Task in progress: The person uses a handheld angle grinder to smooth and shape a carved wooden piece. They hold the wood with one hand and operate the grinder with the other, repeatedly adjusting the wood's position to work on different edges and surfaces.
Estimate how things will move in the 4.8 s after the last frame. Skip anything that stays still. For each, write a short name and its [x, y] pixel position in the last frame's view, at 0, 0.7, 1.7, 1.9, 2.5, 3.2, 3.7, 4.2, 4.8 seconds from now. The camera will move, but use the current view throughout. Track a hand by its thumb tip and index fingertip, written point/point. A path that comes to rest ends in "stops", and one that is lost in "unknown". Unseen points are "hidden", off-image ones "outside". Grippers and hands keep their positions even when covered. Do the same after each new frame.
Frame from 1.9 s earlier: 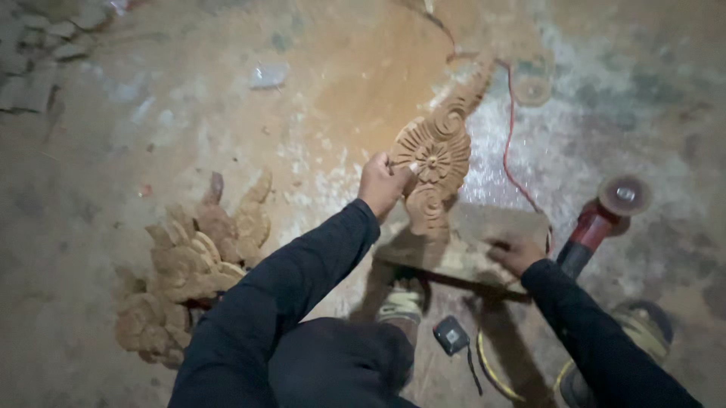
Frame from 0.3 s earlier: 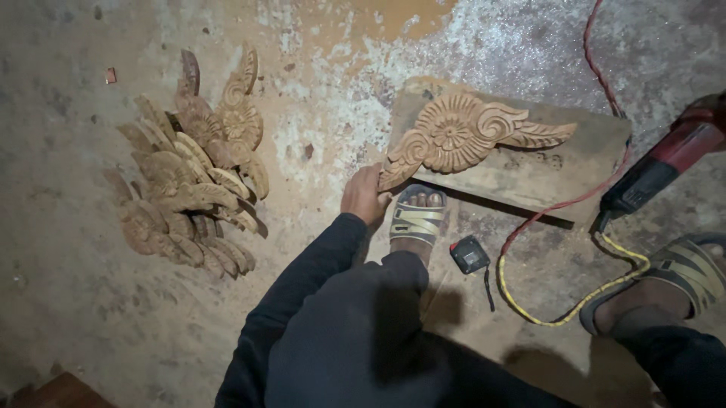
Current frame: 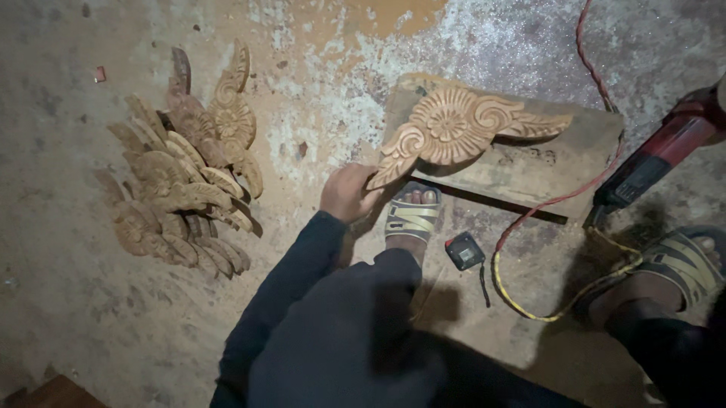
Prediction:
carved wooden floral piece: [454, 125] [465, 118] [458, 157] [462, 157] [466, 172] [466, 172] [466, 172] [466, 172] [449, 170]
red and black angle grinder: [664, 150] [688, 161] [666, 162] [669, 168] [678, 151] [650, 217] [634, 202] [623, 201] [633, 192]
left hand: [380, 189]/[375, 168] [384, 143]/[373, 125] [366, 148]/[371, 147] [365, 152]/[367, 147] [467, 150]/[474, 128] [541, 277]/[569, 295] [536, 233]/[530, 240] [432, 194]/[439, 186] [373, 145]/[375, 145]
right hand: [677, 192]/[714, 197] [647, 185]/[680, 189] [632, 168]/[679, 160] [635, 164]/[680, 160] [668, 161]/[664, 153] [711, 240]/[645, 188] [635, 192]/[636, 193] [625, 182]/[633, 181] [592, 192]/[613, 176]

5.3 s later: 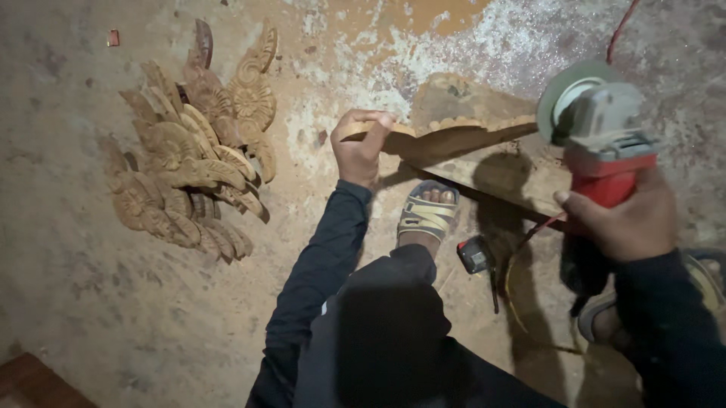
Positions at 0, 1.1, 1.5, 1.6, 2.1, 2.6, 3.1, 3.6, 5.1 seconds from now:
carved wooden floral piece: [445, 131] [468, 120] [462, 119] [462, 119] [468, 115] [464, 115] [450, 117] [452, 116] [414, 145]
red and black angle grinder: [601, 176] [513, 190] [507, 189] [507, 189] [533, 192] [548, 189] [505, 193] [519, 194] [466, 200]
left hand: [384, 120]/[379, 116] [436, 159]/[431, 156] [437, 162]/[432, 157] [436, 163]/[432, 157] [432, 158]/[428, 154] [421, 157]/[416, 154] [429, 163]/[424, 158] [421, 161]/[416, 158] [344, 170]/[344, 168]
right hand: [565, 196]/[609, 160] [493, 215]/[542, 158] [489, 217]/[537, 162] [489, 217]/[537, 163] [510, 212]/[541, 173] [524, 201]/[548, 176] [486, 219]/[534, 160] [495, 216]/[533, 171] [452, 226]/[481, 185]

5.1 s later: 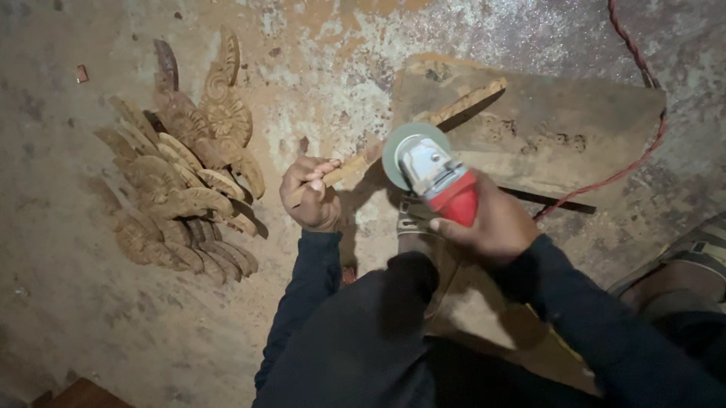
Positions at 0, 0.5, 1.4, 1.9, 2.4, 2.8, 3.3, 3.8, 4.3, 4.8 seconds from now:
carved wooden floral piece: [377, 151] [388, 146] [383, 156] [384, 155] [382, 156] [381, 153] [370, 149] [363, 155] [357, 167] [361, 168]
red and black angle grinder: [449, 193] [503, 171] [487, 168] [486, 169] [518, 168] [535, 165] [574, 142] [562, 152] [516, 175] [452, 197]
left hand: [315, 181]/[315, 178] [309, 182]/[310, 179] [299, 193]/[302, 192] [301, 193]/[304, 192] [294, 187]/[298, 188] [281, 182]/[285, 183] [308, 153]/[292, 152] [304, 163]/[300, 166] [297, 187]/[290, 191] [300, 189]/[289, 194]
right hand: [437, 225]/[465, 172] [489, 189]/[504, 161] [470, 194]/[509, 145] [471, 195]/[511, 149] [495, 191]/[527, 159] [515, 176]/[532, 158] [552, 157]/[574, 140] [538, 169]/[563, 148] [490, 198]/[523, 159] [447, 224]/[479, 169]

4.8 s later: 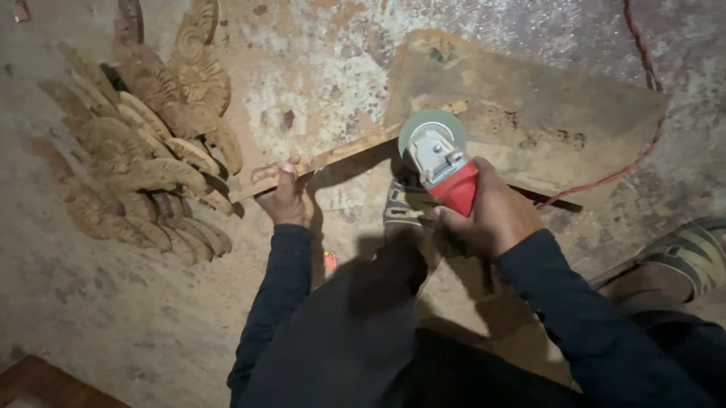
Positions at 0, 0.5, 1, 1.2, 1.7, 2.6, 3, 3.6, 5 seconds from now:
red and black angle grinder: [454, 185] [507, 174] [542, 161] [539, 161] [471, 182] [515, 174] [502, 180] [534, 168] [554, 163]
left hand: [287, 167]/[274, 173] [285, 169]/[272, 174] [283, 171]/[278, 172] [284, 172]/[279, 172] [282, 171]/[278, 170] [282, 171]/[284, 168] [282, 171]/[280, 170] [285, 171]/[284, 170] [289, 165]/[278, 157]
right hand: [447, 213]/[483, 156] [486, 199]/[511, 165] [521, 176]/[533, 162] [514, 180]/[536, 156] [458, 213]/[492, 159] [497, 191]/[503, 164] [486, 199]/[496, 169] [514, 183]/[523, 159] [539, 167]/[548, 150]

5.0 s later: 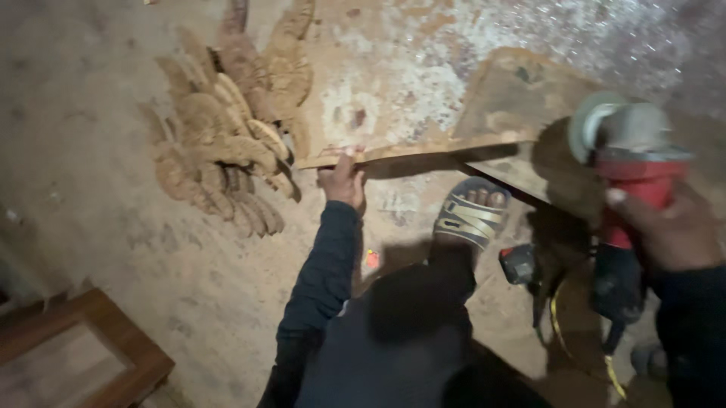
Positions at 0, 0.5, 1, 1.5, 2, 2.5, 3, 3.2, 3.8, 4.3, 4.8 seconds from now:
carved wooden floral piece: [414, 148] [417, 146] [423, 125] [422, 118] [439, 95] [504, 98] [525, 110] [521, 110] [493, 108] [481, 104] [501, 122]
red and black angle grinder: [635, 198] [663, 183] [679, 179] [693, 183] [692, 183] outside [715, 183] [710, 180] [708, 176] [692, 184] [607, 205]
left hand: [354, 157]/[345, 148] [350, 140]/[351, 127] [334, 114]/[341, 91] [315, 108]/[338, 79] [327, 72]/[360, 44] [472, 69]/[478, 58] [440, 159]/[429, 153] [443, 188]/[439, 187] [395, 116]/[399, 120] [410, 109]/[405, 100] [473, 158]/[456, 160]
right hand: [617, 200]/[630, 184] [659, 181]/[656, 175] [669, 179]/[651, 195] [681, 181]/[662, 195] [685, 180]/[667, 193] [711, 181]/[721, 166] [705, 177]/[719, 159] [699, 175]/[709, 162] [693, 174]/[702, 167] [654, 195]/[682, 174] [572, 228]/[631, 171]

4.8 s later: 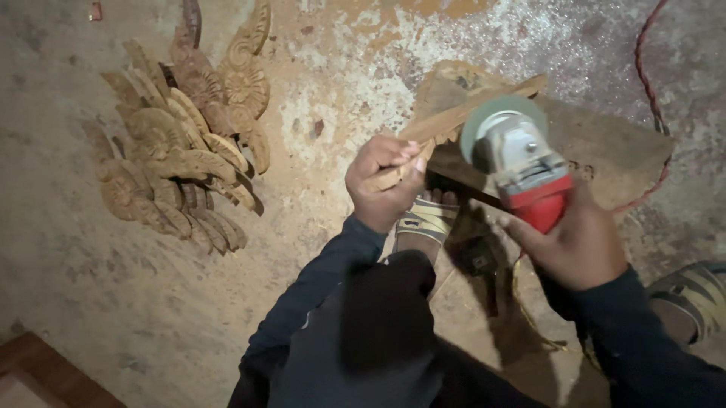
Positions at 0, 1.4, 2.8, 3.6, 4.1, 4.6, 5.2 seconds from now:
red and black angle grinder: [535, 198] [516, 203] [511, 206] [542, 200] [552, 197] [483, 206] [538, 196]
left hand: [416, 160]/[401, 162] [433, 178]/[418, 175] [431, 179]/[416, 176] [420, 179]/[407, 178] [366, 163]/[361, 168] [371, 163]/[362, 168] [373, 164]/[362, 163]
right hand: [508, 221]/[552, 167] [492, 226]/[545, 168] [488, 230]/[540, 166] [520, 218]/[537, 192] [528, 211]/[548, 185] [468, 234]/[499, 181] [516, 207]/[529, 180]

